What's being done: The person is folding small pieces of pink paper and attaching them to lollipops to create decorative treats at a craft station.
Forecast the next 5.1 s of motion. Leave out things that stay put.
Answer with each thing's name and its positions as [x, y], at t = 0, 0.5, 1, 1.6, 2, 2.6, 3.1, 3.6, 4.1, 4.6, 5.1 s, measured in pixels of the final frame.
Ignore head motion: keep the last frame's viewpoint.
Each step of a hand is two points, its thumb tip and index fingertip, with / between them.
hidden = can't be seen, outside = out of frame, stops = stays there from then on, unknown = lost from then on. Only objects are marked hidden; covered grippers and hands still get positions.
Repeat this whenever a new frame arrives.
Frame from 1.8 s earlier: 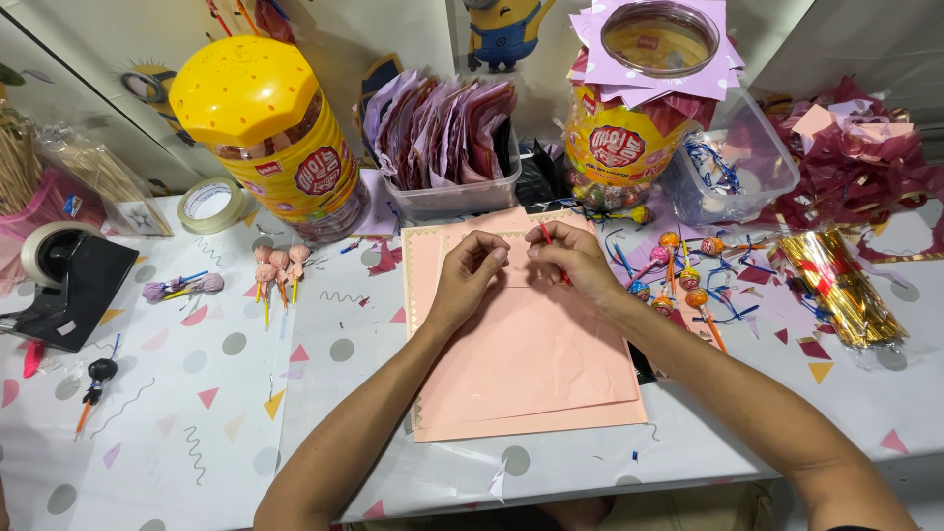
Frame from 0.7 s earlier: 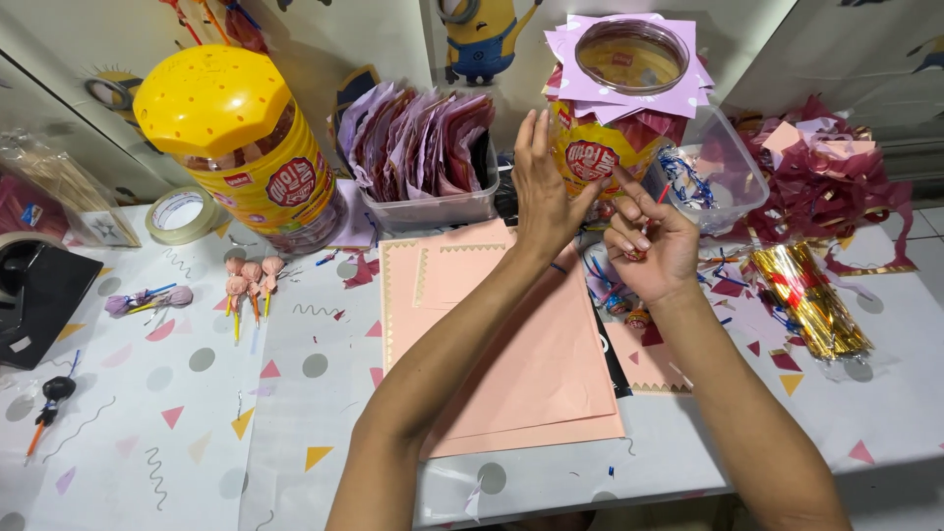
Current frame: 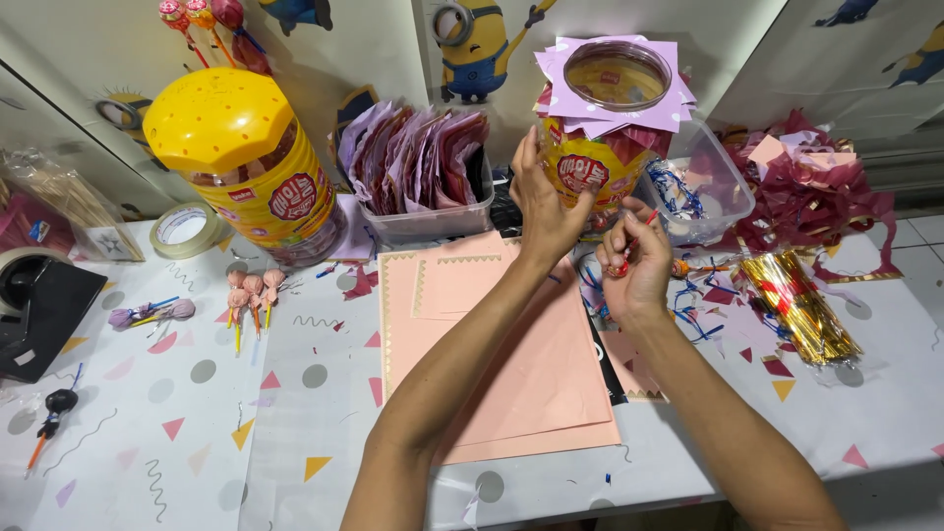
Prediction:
red lollipop: [625, 260] [497, 281] hidden hidden hidden hidden hidden hidden [488, 284] [489, 286] [514, 304]
left hand: [596, 186]/[533, 128] [486, 276]/[501, 274] [475, 281]/[478, 279] [476, 280]/[482, 275] [482, 285]/[485, 286] [472, 279]/[475, 273] [487, 288]/[486, 284] [481, 291]/[481, 290] [478, 285]/[486, 284] [484, 286]/[484, 285] [486, 285]/[486, 285]
right hand: [629, 217]/[625, 195] [497, 288]/[494, 284] [489, 290]/[486, 285] [492, 287]/[486, 284] [491, 294]/[488, 291] [495, 283]/[490, 279] [491, 290]/[489, 284] [492, 289]/[485, 293] [500, 281]/[492, 283] [492, 291]/[490, 288] [499, 277]/[491, 290]

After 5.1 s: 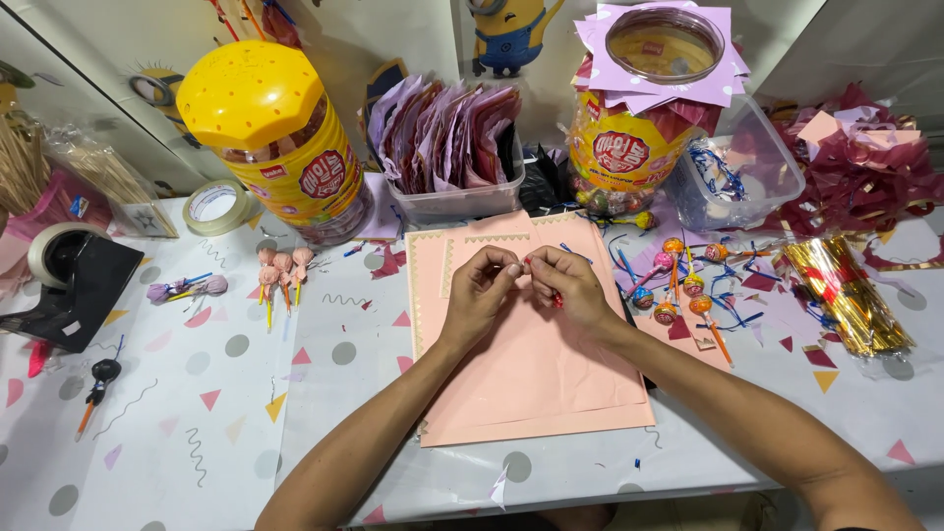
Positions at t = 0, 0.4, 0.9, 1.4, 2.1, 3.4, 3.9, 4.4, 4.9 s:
red lollipop: [546, 286] [581, 280] [557, 309] [559, 308] [689, 157] [526, 258] [536, 243] [565, 225] [533, 252]
left hand: [517, 266]/[517, 266] [487, 246]/[489, 247] [497, 265]/[499, 265] [506, 275]/[508, 274] [507, 265]/[515, 266] [515, 266]/[521, 251] [497, 247]/[494, 217] [487, 259]/[481, 225] [507, 255]/[491, 251]
right hand: [531, 259]/[522, 272] [556, 232]/[545, 249] [522, 273]/[503, 290] [518, 283]/[512, 293] [667, 151]/[669, 153] [571, 240]/[554, 241] [547, 259]/[528, 277] [568, 249]/[551, 242] [545, 268]/[531, 270]

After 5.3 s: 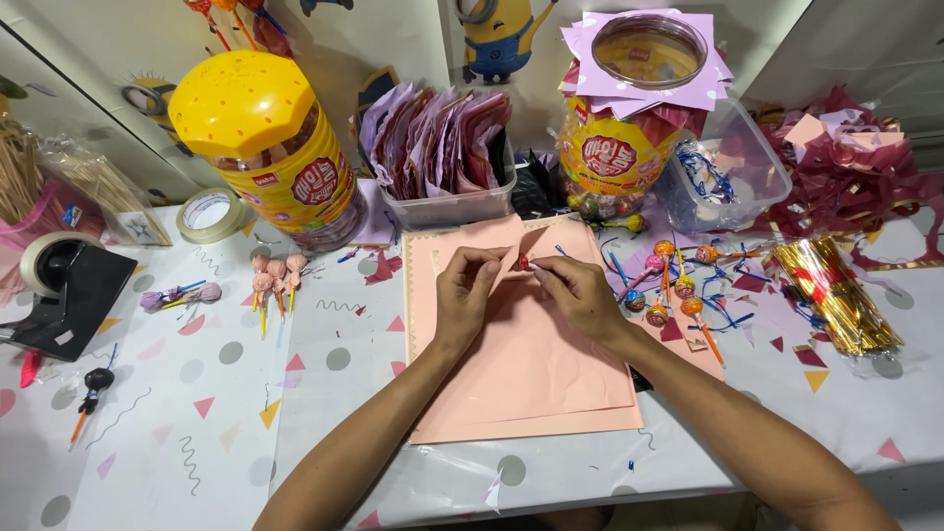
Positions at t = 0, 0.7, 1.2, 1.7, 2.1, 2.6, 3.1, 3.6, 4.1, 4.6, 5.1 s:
red lollipop: [525, 264] [528, 274] [537, 278] [531, 281] hidden hidden hidden hidden hidden [512, 314] [511, 305]
small pink paper square: [515, 255] [511, 276] [510, 276] [515, 278] [526, 282] [528, 279] [523, 292] [511, 296] [511, 308] [511, 320] [505, 312]
left hand: [495, 261]/[496, 262] [513, 275]/[512, 246] [520, 277]/[512, 248] [521, 283]/[503, 236] [519, 289]/[518, 258] [519, 302]/[523, 259] [519, 305]/[529, 273] [544, 293]/[527, 313] [558, 350]/[548, 273] [556, 313]/[533, 322] [554, 307]/[537, 311]
right hand: [538, 269]/[524, 268] [535, 276]/[533, 272] [530, 286]/[524, 262] [526, 280]/[527, 276] [532, 282]/[529, 284] [528, 284]/[530, 289] [522, 295]/[521, 296] [514, 306]/[522, 308] [515, 307]/[527, 310] [512, 318]/[527, 322] [509, 315]/[512, 298]

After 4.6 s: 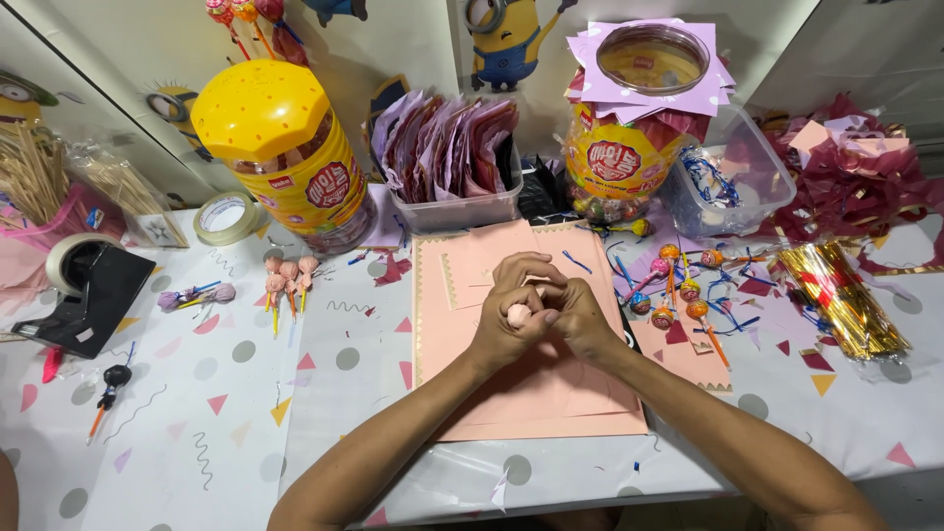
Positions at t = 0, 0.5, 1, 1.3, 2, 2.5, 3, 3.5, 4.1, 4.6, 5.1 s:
red lollipop: [519, 314] [519, 306] [516, 293] [524, 285] [538, 272] [533, 271] [537, 265] [534, 269] [540, 274] [528, 275] [540, 281]
small pink paper square: [519, 314] [519, 306] [516, 293] [524, 285] [538, 272] [535, 269] [539, 264] [535, 267] [540, 274] [528, 275] [540, 281]
left hand: [562, 313]/[540, 322] [561, 307]/[544, 312] [526, 294]/[514, 299] [521, 299]/[521, 280] [539, 283]/[535, 264] [532, 277]/[528, 265] [531, 272]/[532, 256] [527, 283]/[522, 271] [538, 289]/[529, 292] [526, 276]/[521, 275] [540, 287]/[535, 284]
right hand: [520, 319]/[534, 323] [516, 316]/[519, 299] [516, 301]/[512, 288] [520, 295]/[526, 274] [537, 277]/[546, 263] [529, 281]/[531, 258] [536, 269]/[535, 252] [530, 275]/[531, 258] [541, 271]/[551, 280] [537, 263]/[539, 291] [548, 260]/[556, 293]

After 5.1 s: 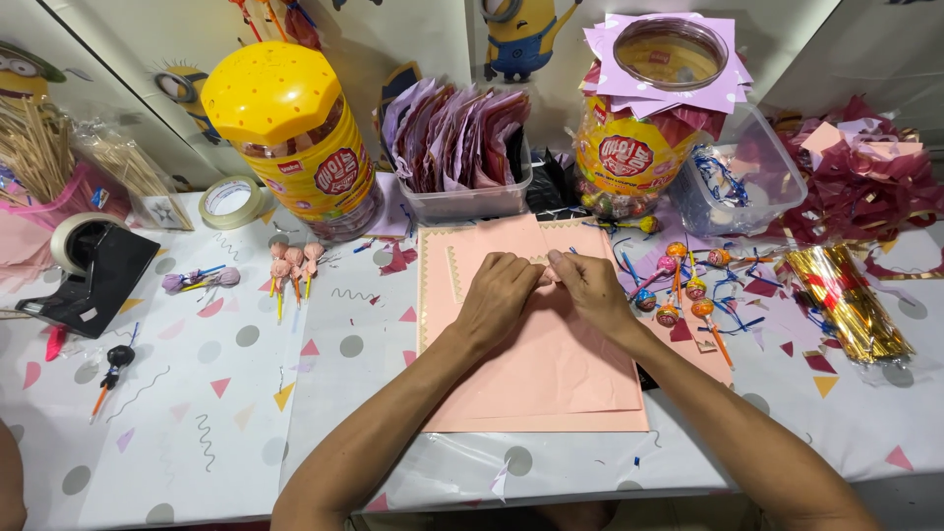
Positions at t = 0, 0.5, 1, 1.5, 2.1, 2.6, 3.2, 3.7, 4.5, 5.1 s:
red lollipop: [547, 274] [538, 267] [510, 244] [509, 247] [510, 249] [512, 251] [501, 240] [512, 247] [530, 260] [529, 254]
small pink paper square: [547, 274] [538, 265] [510, 244] [511, 247] [511, 248] [514, 249] [501, 238] [514, 245] [531, 259] [530, 252]
blue twist tie: hidden hidden hidden hidden hidden [530, 259] [561, 234] [549, 246] hidden hidden
left hand: [548, 280]/[542, 277] [532, 268]/[526, 266] [501, 244]/[507, 254] [500, 245]/[507, 259] [502, 249]/[510, 255] [507, 247]/[515, 254] [498, 240]/[507, 248] [506, 248]/[515, 257] [521, 258]/[524, 249] [520, 255]/[521, 250]
right hand: [556, 253]/[563, 288] [570, 241]/[561, 276] [632, 239]/[624, 225] [571, 218]/[568, 212] [572, 220]/[574, 216] [538, 262]/[534, 253] [557, 242]/[550, 244] [554, 249]/[549, 254] [526, 265]/[520, 261] [525, 257]/[522, 257]

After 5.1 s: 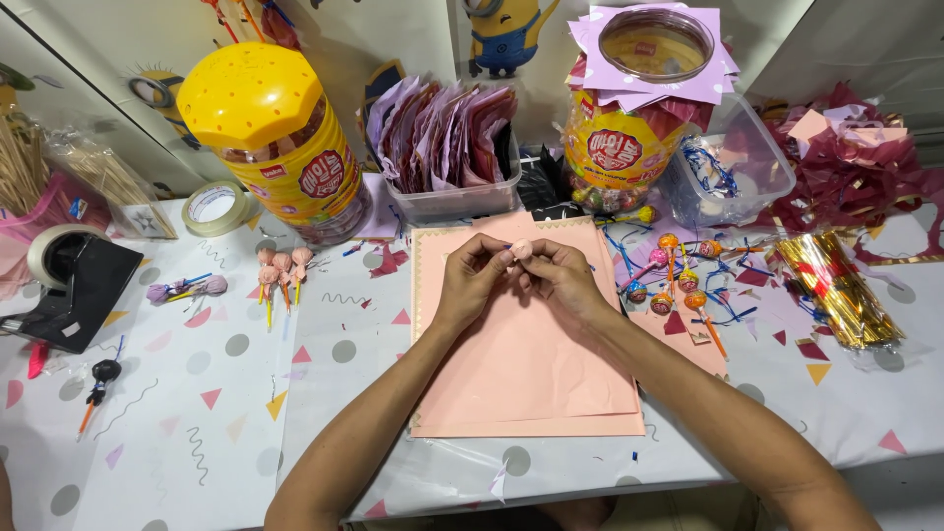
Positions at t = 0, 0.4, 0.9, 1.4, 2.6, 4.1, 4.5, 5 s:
red lollipop: [521, 251] [516, 244] [527, 250] [527, 245] [532, 271] stops
small pink paper square: [522, 249] [517, 243] [529, 248] [528, 244] [533, 270] stops
left hand: [512, 252]/[513, 247] [505, 244]/[508, 242] [514, 257]/[517, 254] [518, 262]/[520, 259] [524, 274]/[526, 267] stops
right hand: [518, 254]/[514, 254] [521, 265]/[512, 254] [525, 264]/[522, 260] [522, 258]/[522, 262] [531, 279]/[526, 268] stops

